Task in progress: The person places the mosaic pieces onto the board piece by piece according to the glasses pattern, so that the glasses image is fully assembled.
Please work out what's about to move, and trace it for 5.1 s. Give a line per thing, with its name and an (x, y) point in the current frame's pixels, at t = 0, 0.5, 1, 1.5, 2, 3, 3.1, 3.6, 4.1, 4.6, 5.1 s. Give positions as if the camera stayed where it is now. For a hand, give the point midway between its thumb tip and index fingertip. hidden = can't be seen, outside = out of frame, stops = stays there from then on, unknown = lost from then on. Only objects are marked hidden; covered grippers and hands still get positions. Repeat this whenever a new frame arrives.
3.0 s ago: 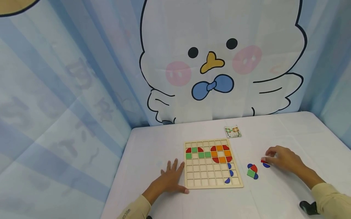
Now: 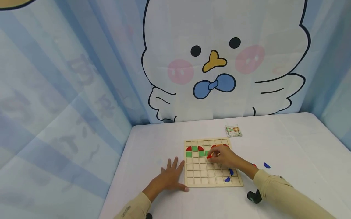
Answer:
red quarter-circle tile: (210, 156) (193, 159) (190, 159) stops
green square tile: (251, 173) (251, 173) (251, 173) (251, 173) (251, 173) (251, 173) (251, 173) (250, 171) (248, 169) (232, 168) (212, 163)
right hand: (209, 158) (194, 160) (191, 161) (190, 160) (192, 159) (244, 169) (246, 171) (248, 172) (244, 170) (230, 169) (211, 164)

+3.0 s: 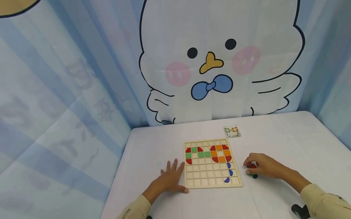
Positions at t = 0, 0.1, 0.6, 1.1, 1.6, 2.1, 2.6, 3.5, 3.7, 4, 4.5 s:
green square tile: (250, 174) (250, 174) (250, 171) (247, 169) (231, 168) (211, 163) (198, 160) (195, 162) stops
right hand: (243, 169) (245, 170) (247, 172) (244, 170) (229, 169) (210, 165) (199, 161) (195, 161) (195, 161) (202, 160) (237, 161)

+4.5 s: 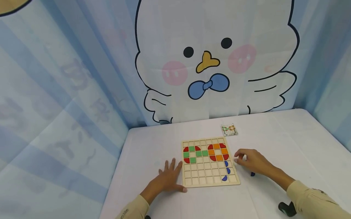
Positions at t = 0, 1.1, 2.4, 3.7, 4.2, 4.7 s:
red quarter-circle tile: hidden (251, 163) (236, 161) (201, 158) stops
right hand: (235, 159) (248, 164) (232, 161) (200, 159) stops

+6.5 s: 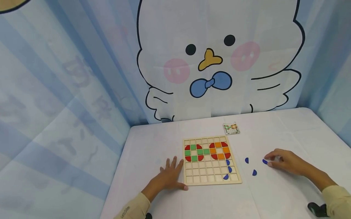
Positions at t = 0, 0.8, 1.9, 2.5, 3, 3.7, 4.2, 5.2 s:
blue semicircle tile: (265, 162) (264, 161) (235, 159) (205, 165) (192, 163) (190, 164) stops
right hand: (265, 161) (263, 162) (233, 159) (205, 165) (191, 164) (190, 164) (190, 164) (243, 157)

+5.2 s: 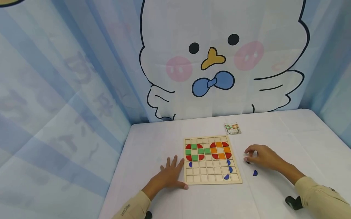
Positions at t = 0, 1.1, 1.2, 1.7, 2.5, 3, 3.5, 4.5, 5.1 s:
blue semicircle tile: (247, 161) (247, 160) (247, 160) (241, 159) (219, 160) (201, 166) (191, 170) stops
right hand: (243, 157) (245, 161) (245, 161) (239, 159) (218, 160) (201, 166) (190, 170) (191, 171) (217, 165)

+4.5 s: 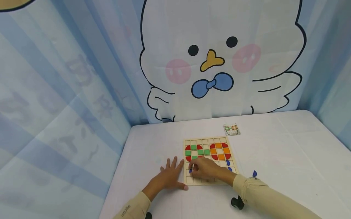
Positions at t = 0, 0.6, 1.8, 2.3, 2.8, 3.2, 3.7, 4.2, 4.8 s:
blue semicircle tile: (255, 174) (255, 174) (253, 173) (253, 173) (253, 172) (252, 172) (240, 167) (216, 170) (199, 176)
right hand: (190, 171) (217, 166) (249, 172) (250, 173) (250, 173) (249, 173) (237, 168) (216, 171) (198, 177)

